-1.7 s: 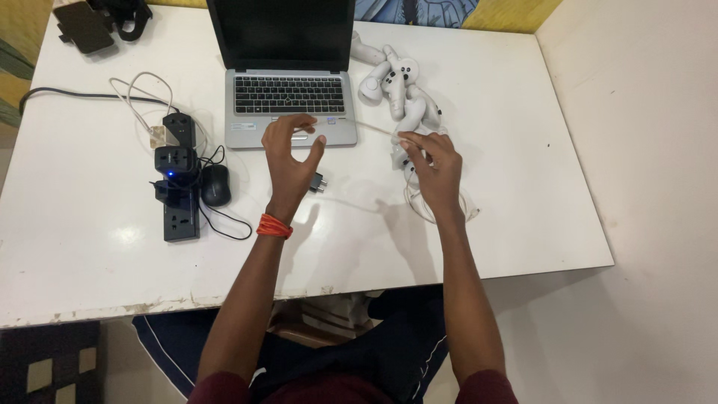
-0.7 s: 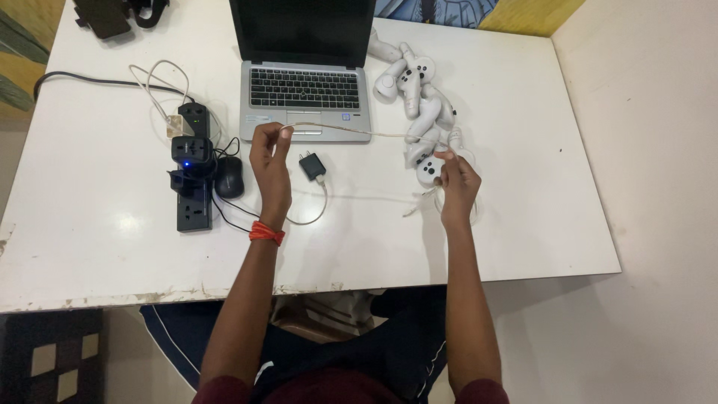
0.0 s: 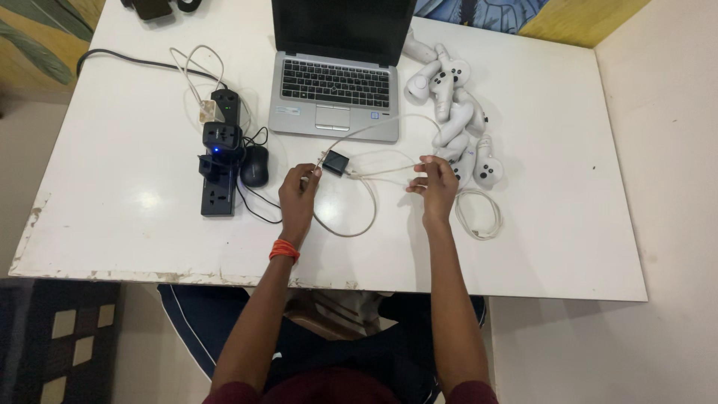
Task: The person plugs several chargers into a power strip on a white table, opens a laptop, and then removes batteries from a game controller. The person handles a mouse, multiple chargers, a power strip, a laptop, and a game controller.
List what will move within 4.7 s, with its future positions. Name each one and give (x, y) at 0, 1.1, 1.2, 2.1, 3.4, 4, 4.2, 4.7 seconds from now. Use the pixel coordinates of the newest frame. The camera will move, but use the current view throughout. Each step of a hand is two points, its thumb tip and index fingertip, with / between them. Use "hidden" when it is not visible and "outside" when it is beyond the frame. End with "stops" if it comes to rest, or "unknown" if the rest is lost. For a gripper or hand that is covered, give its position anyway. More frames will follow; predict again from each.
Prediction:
black charger adapter: (335, 163) (342, 178) (342, 178) (313, 181) (198, 198) (201, 196) stops
long white charging cable: (342, 139) (313, 148) (316, 148) (332, 136) (314, 146) (310, 145) stops
left hand: (319, 171)/(317, 171) (316, 180)/(305, 167) (317, 182)/(306, 166) (315, 194)/(309, 182) (177, 205)/(194, 194) stops
right hand: (429, 158)/(421, 160) (341, 185)/(351, 170) (344, 181)/(353, 168) (312, 196)/(316, 161) (206, 215)/(208, 182) stops

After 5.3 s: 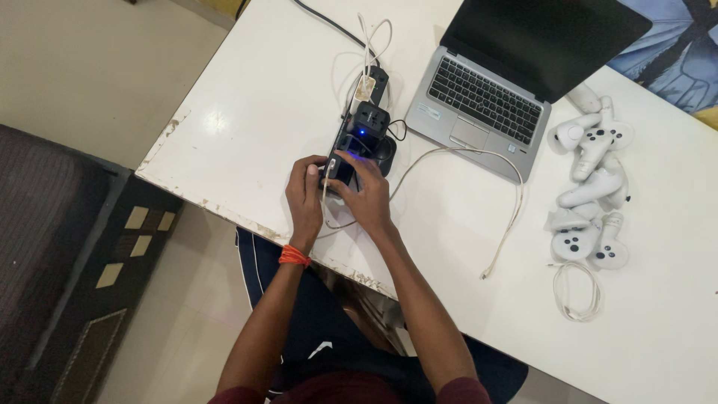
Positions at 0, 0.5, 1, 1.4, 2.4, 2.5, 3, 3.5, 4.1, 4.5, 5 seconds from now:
long white charging cable: (438, 149) (437, 150) (440, 148) (441, 149) (427, 147) (427, 147) (427, 147) (428, 148) (418, 155) (417, 140) (400, 123)
left hand: (311, 166)/(322, 161) (312, 165)/(323, 161) (311, 165)/(324, 161) (312, 167)/(324, 164) (312, 194)/(321, 183) (311, 203)/(317, 189) (416, 247)/(419, 237) (423, 262)/(420, 239) (428, 242)/(424, 224) (391, 190)/(389, 174) (287, 138)/(295, 126)
right hand: (326, 183)/(339, 152) (329, 181)/(343, 155) (329, 181)/(344, 154) (329, 180)/(345, 154) (379, 191)/(382, 178) (391, 198)/(386, 186) (493, 239)/(507, 227) (522, 255)/(528, 249) (456, 237)/(455, 228) (407, 220)/(412, 206) (395, 215)/(400, 199)

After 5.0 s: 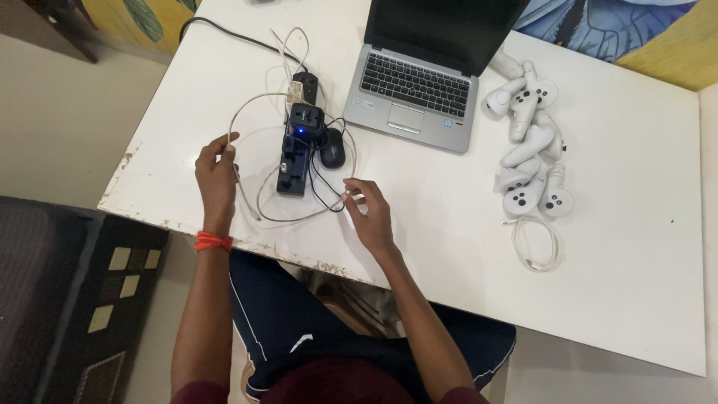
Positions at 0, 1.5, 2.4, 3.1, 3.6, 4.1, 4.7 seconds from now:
long white charging cable: (337, 119) (359, 132) stops
coiled white cable: (535, 244) (535, 244) (572, 254) (578, 253) stops
white VR controller: (524, 198) (524, 198) (524, 198) (520, 198) (511, 207) (482, 217) (422, 201)
left hand: (232, 145)/(237, 134) (429, 229)/(428, 215) (472, 242)/(475, 231) (471, 239)/(475, 227) (470, 236)/(472, 226) (460, 244)/(466, 205) (422, 196)/(427, 188)
right hand: (343, 197)/(345, 182) (467, 218)/(474, 210) (539, 247)/(542, 231) (499, 204)/(539, 190) (495, 213)/(526, 208) (499, 218)/(495, 210) (436, 212)/(438, 199)

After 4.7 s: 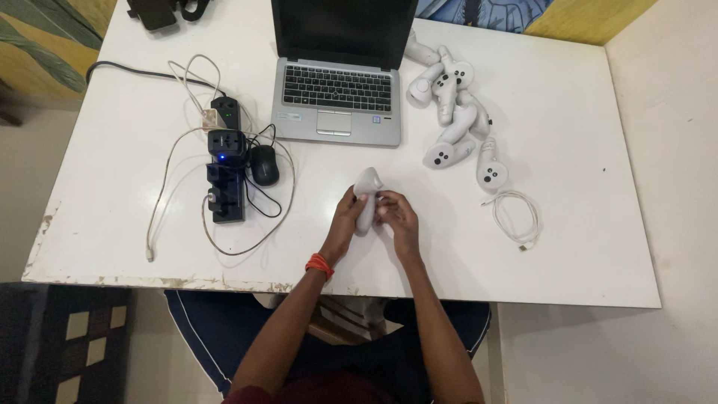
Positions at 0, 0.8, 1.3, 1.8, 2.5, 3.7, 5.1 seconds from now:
white VR controller: (367, 198) (354, 187) (373, 191) (382, 196) (391, 199) stops
left hand: (363, 193)/(368, 184) (349, 185)/(369, 175) (369, 197)/(374, 186) (378, 203)/(386, 201) (386, 213)/(391, 197) (386, 214)/(392, 201) (380, 213)/(382, 194)
right hand: (379, 207)/(380, 192) (360, 217)/(365, 198) (387, 219)/(397, 202) (392, 226)/(396, 211) (396, 228)/(394, 204) (395, 223)/(396, 202) (379, 222)/(394, 212)

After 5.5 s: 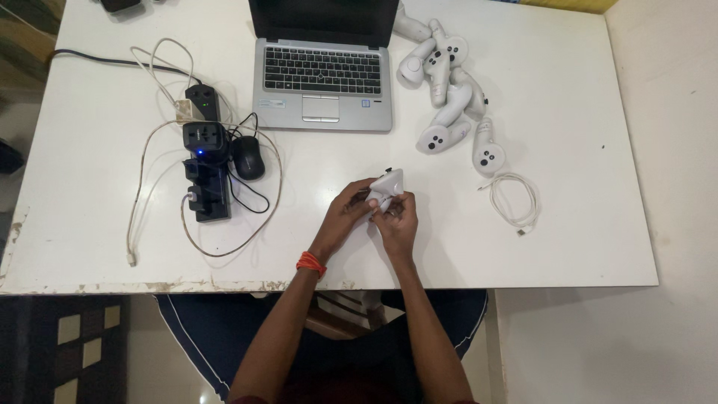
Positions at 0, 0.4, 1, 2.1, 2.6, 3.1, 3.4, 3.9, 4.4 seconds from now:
white VR controller: (386, 189) (391, 194) (384, 186) (387, 182) (390, 182) (394, 180) stops
white battery holder with red batteries: hidden hidden (388, 210) (390, 203) (394, 201) stops
left hand: (376, 201)/(376, 181) (381, 208)/(382, 188) (376, 201)/(374, 182) (379, 201)/(373, 183) (379, 207)/(375, 184) (378, 203)/(377, 186) (376, 204)/(377, 189) (378, 210)/(380, 195) (393, 223)/(389, 202)
right hand: (374, 205)/(388, 198) (377, 207)/(391, 191) (391, 211)/(397, 200) (387, 207)/(396, 189) (385, 207)/(400, 188) (388, 208)/(398, 188) (388, 206)/(397, 187) (408, 200)/(409, 187) (402, 200)/(408, 196)

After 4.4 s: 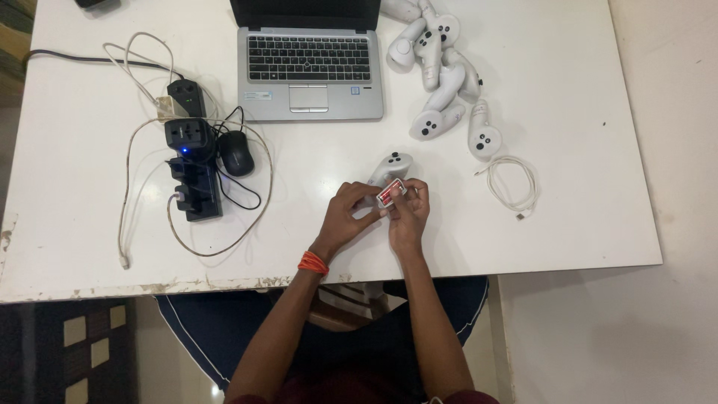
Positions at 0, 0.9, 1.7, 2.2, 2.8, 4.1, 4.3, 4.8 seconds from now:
left hand: (386, 213)/(382, 192) (372, 199)/(371, 186) (371, 197)/(370, 185) (370, 196)/(371, 186) (369, 195)/(370, 186) (383, 210)/(383, 186) stops
right hand: (395, 189)/(402, 184) (385, 194)/(392, 184) (380, 195)/(382, 182) (382, 193)/(382, 181) (382, 191)/(381, 183) (393, 200)/(391, 188) (395, 201)/(393, 189) (396, 200)/(401, 194)

